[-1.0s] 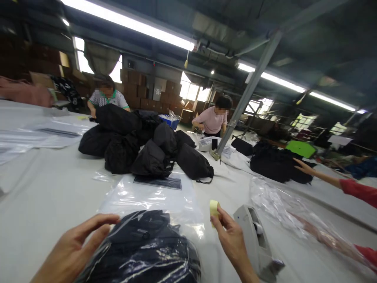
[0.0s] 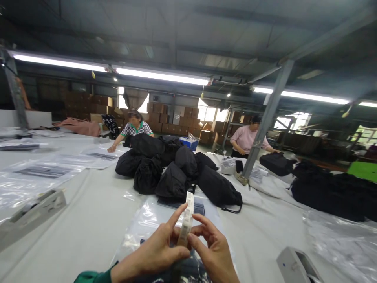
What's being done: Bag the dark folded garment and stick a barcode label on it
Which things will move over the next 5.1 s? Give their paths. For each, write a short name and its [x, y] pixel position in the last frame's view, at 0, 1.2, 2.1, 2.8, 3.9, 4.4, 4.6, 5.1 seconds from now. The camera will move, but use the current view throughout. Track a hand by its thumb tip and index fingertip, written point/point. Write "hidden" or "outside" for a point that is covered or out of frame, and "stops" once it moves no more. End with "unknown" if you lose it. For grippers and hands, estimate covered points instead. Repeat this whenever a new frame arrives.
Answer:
yellow-backed strip of labels: [187, 219] [187, 235] [204, 236] [215, 250] [209, 252] [243, 272] outside outside
white barcode label: hidden hidden hidden hidden [246, 245] [310, 273] [309, 282] [194, 225]
left hand: [186, 252]/[186, 205] [191, 225]/[188, 227] [228, 224]/[216, 226] [236, 236]/[234, 226] [244, 254]/[230, 244] [270, 253]/[258, 264] [260, 235]/[255, 238] [172, 250]/[181, 241]
right hand: [189, 232]/[191, 214] [194, 243]/[192, 234] [243, 208]/[238, 206] [234, 227]/[236, 221] [250, 238]/[252, 248] [319, 279]/[315, 281] outside [204, 230]/[201, 231]

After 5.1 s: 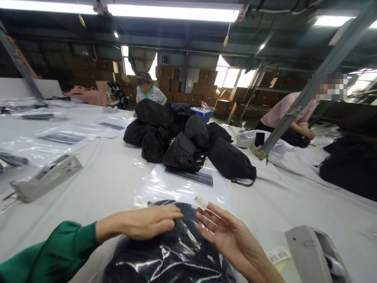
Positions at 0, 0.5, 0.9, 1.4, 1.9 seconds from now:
white barcode label: [201, 202] [185, 214] [174, 217] [172, 217] [173, 220]
left hand: [174, 225]/[185, 215] [165, 235]/[173, 240] [157, 233]/[163, 241] [158, 227]/[161, 240] [164, 231]/[166, 239]
right hand: [214, 210]/[209, 208] [193, 212]/[195, 220] [182, 212]/[187, 220] [180, 216]/[183, 220] [181, 219]/[184, 224]

